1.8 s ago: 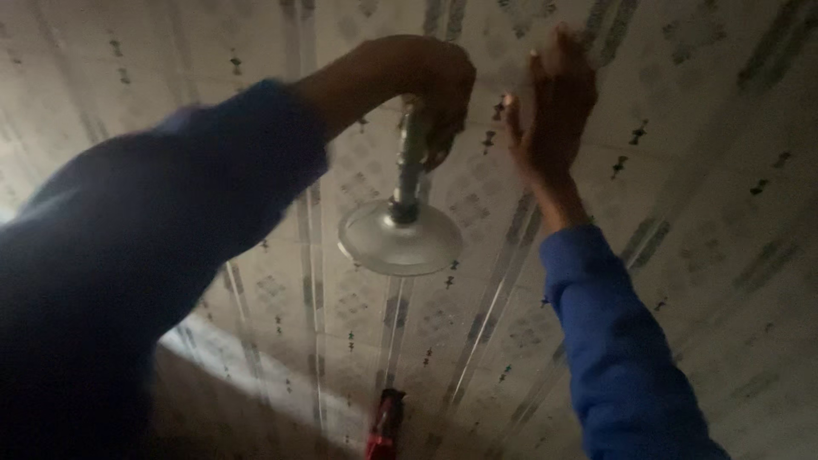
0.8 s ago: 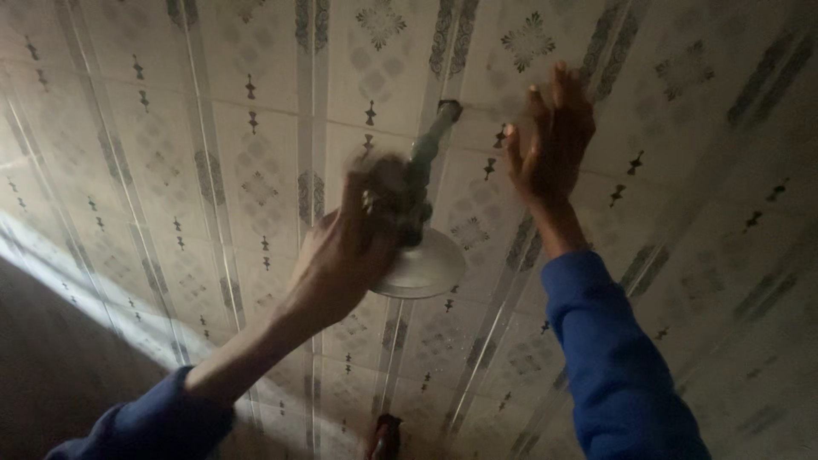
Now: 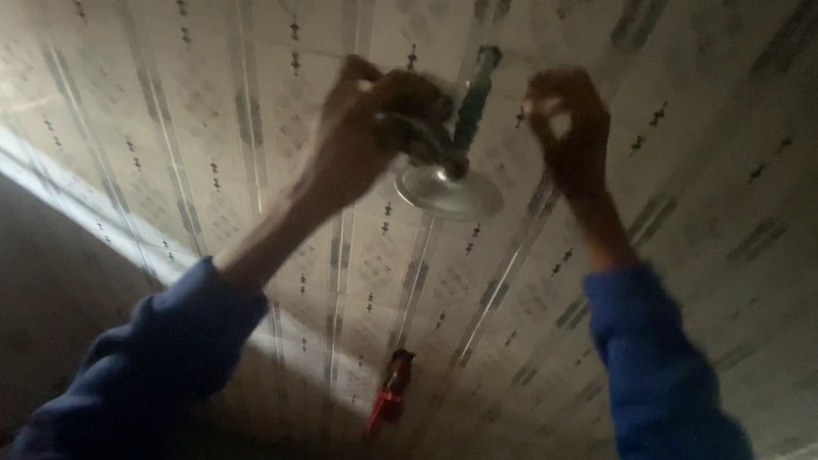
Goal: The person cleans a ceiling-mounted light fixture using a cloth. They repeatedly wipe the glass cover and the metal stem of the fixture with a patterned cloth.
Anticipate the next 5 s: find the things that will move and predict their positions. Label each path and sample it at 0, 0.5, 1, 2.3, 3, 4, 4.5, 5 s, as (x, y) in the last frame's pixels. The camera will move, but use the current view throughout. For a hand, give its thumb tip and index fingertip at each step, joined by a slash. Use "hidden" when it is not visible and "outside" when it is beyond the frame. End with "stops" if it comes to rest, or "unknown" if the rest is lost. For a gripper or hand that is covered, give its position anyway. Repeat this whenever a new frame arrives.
dark green patterned cloth: (419, 137) (502, 149) (464, 160) (384, 223) (466, 157) (392, 213) (482, 169) (449, 154)
left hand: (424, 133)/(426, 85) (530, 49)/outside (559, 105)/(521, 79) (548, 115)/(519, 84) (566, 90)/(539, 73) (568, 87)/(527, 80) (570, 78)/(534, 73) (568, 80)/(547, 60)
right hand: (528, 101)/(533, 90) (477, 161)/(511, 121) (445, 157)/(437, 138) (388, 243)/(371, 231) (463, 157)/(462, 139) (389, 230)/(389, 214) (481, 146)/(456, 151) (440, 140)/(424, 146)

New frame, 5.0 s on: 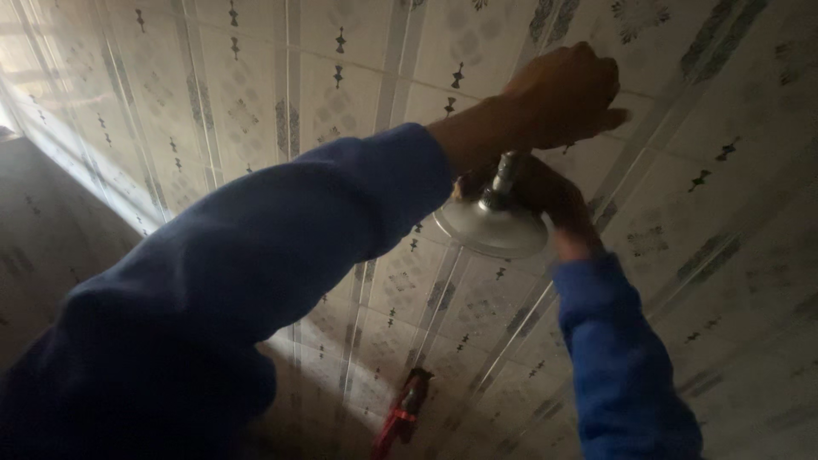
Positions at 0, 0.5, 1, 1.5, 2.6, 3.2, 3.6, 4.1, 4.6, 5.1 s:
dark green patterned cloth: (492, 183) (510, 247) (508, 266) (506, 289) (549, 264) (465, 257) (550, 285) (550, 212) (464, 190) (514, 239)
left hand: (627, 115)/(603, 93) (639, 119)/(601, 94) (633, 127)/(598, 98) (639, 119)/(600, 104) (637, 136)/(605, 113) (626, 118)/(591, 99) (631, 118)/(595, 105) (642, 120)/(605, 97) (611, 120)/(570, 106) (627, 122)/(591, 109)
right hand: (483, 168)/(466, 173) (525, 247)/(515, 231) (419, 219)/(417, 209) (499, 280)/(488, 274) (557, 274)/(549, 244) (461, 266)/(462, 241) (591, 293)/(567, 259) (559, 224)/(545, 191) (505, 180)/(500, 163) (528, 259)/(522, 218)

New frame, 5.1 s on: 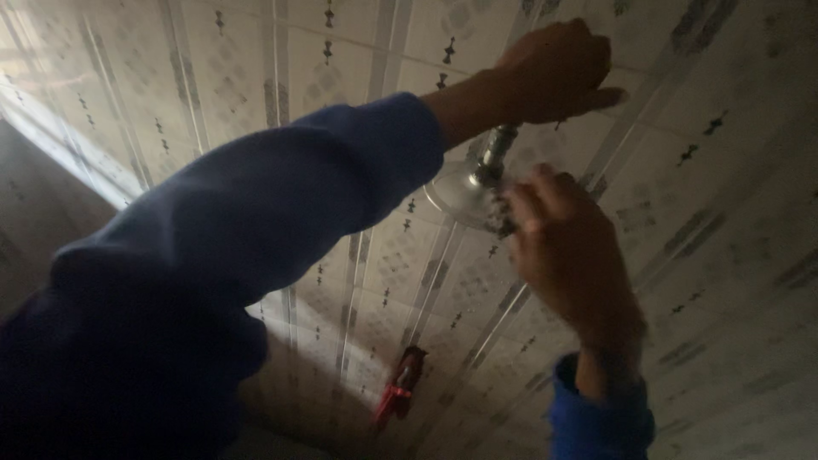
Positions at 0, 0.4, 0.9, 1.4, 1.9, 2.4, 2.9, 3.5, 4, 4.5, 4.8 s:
dark green patterned cloth: (506, 211) (487, 220) (459, 233) (531, 123) (548, 117) (562, 112) (547, 120) (532, 128) (512, 207) (469, 164) (448, 238)
left hand: (624, 93)/(588, 79) (624, 99)/(586, 79) (645, 86)/(586, 102) outside (683, 13)/(665, 2) outside/(763, 15) outside/(789, 6) (673, 57)/(645, 35) (640, 91)/(699, 60) (672, 90)/(585, 122) (673, 96)/(593, 116)
right hand: (520, 231)/(515, 190) (422, 186)/(430, 174) (465, 269)/(459, 255) (562, 97)/(576, 53) (557, 38)/(546, 30) (547, 84)/(535, 95) (506, 57)/(502, 41) (567, 96)/(555, 84) (510, 230)/(504, 191) (396, 212)/(412, 210) (442, 271)/(442, 233)

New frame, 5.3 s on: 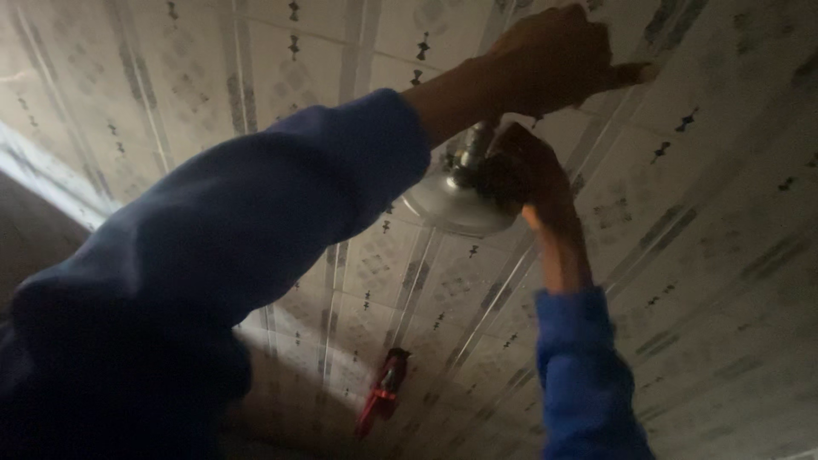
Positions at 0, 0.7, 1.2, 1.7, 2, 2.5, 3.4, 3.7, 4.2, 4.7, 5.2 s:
dark green patterned cloth: (496, 179) (521, 196) (398, 205) (496, 232) (512, 182) (493, 158) (418, 223) (493, 254) (601, 214) (490, 165) (542, 180)
left hand: (642, 82)/(571, 94) (643, 77)/(581, 77) (648, 78)/(574, 100) (650, 86)/(578, 101) (639, 82)/(574, 96) (648, 72)/(576, 91) (610, 79)/(586, 70) (639, 78)/(586, 88) (644, 65)/(618, 59) (614, 60)/(663, 27) outside
right hand: (501, 156)/(485, 141) (524, 203)/(511, 169) (395, 210)/(400, 194) (526, 242)/(502, 229) (529, 166)/(507, 162) (477, 172)/(498, 143) (439, 212)/(426, 196) (524, 258)/(486, 220) (569, 241)/(569, 216) (499, 163)/(482, 167) (537, 185)/(559, 143)

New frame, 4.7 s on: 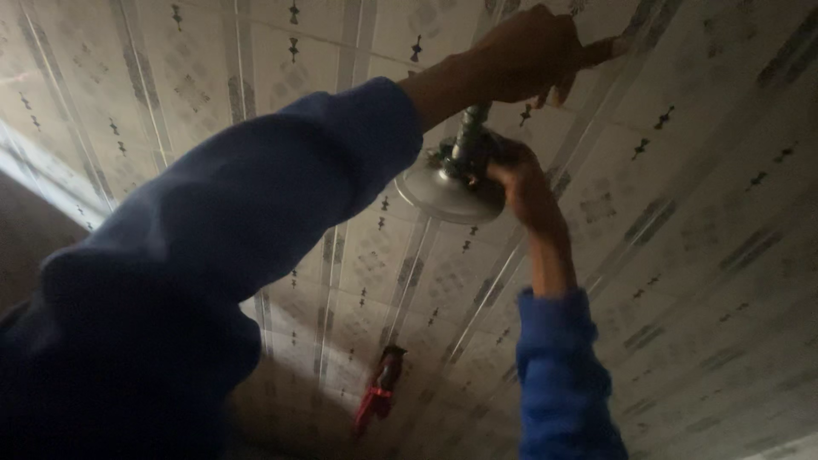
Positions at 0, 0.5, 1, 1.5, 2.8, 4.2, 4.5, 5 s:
dark green patterned cloth: (470, 158) (510, 166) (483, 55) (482, 29) (479, 60) (483, 182) (557, 146) (484, 75)
left hand: (582, 64)/(624, 34) (552, 10)/outside (414, 66)/outside (411, 57)/outside (405, 40)/outside (406, 63)/outside (411, 63)/outside (410, 63)/outside
right hand: (478, 156)/(463, 161) (506, 171)/(524, 132) (462, 56)/(474, 49) (479, 34)/(477, 6) (496, 17)/(477, 38) (485, 179)/(477, 170) (529, 137)/(558, 113) (506, 18)/(476, 53)

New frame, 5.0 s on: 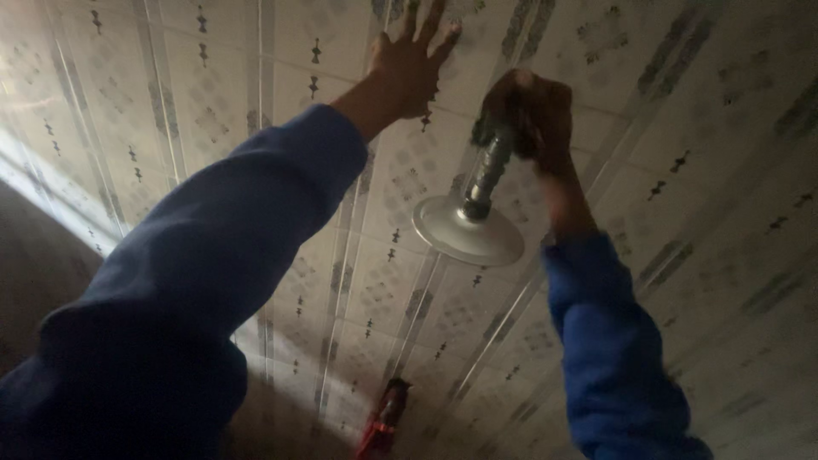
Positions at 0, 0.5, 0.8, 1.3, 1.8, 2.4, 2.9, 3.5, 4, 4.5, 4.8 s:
dark green patterned cloth: (502, 128) (497, 137) (521, 198) (597, 134) (496, 104) (453, 193) (455, 206) (497, 184) (495, 210) (462, 201) (463, 209)
left hand: (425, 107)/(451, 33) (424, 107)/(450, 34) (413, 101)/(454, 36) (574, 137)/(575, 87) (513, 113)/(501, 96) (460, 185)/(462, 188) (455, 237)/(449, 227) (513, 171)/(506, 149) (592, 102)/(576, 79) (568, 162)/(536, 128) (552, 179)/(542, 132)
right hand: (526, 78)/(494, 106) (532, 106)/(519, 93) (525, 196)/(530, 163) (625, 135)/(622, 118) (549, 79)/(508, 73) (508, 107)/(488, 105) (526, 90)/(495, 133) (548, 130)/(530, 112) (520, 222)/(514, 187) (505, 170)/(488, 151) (467, 174)/(460, 163)

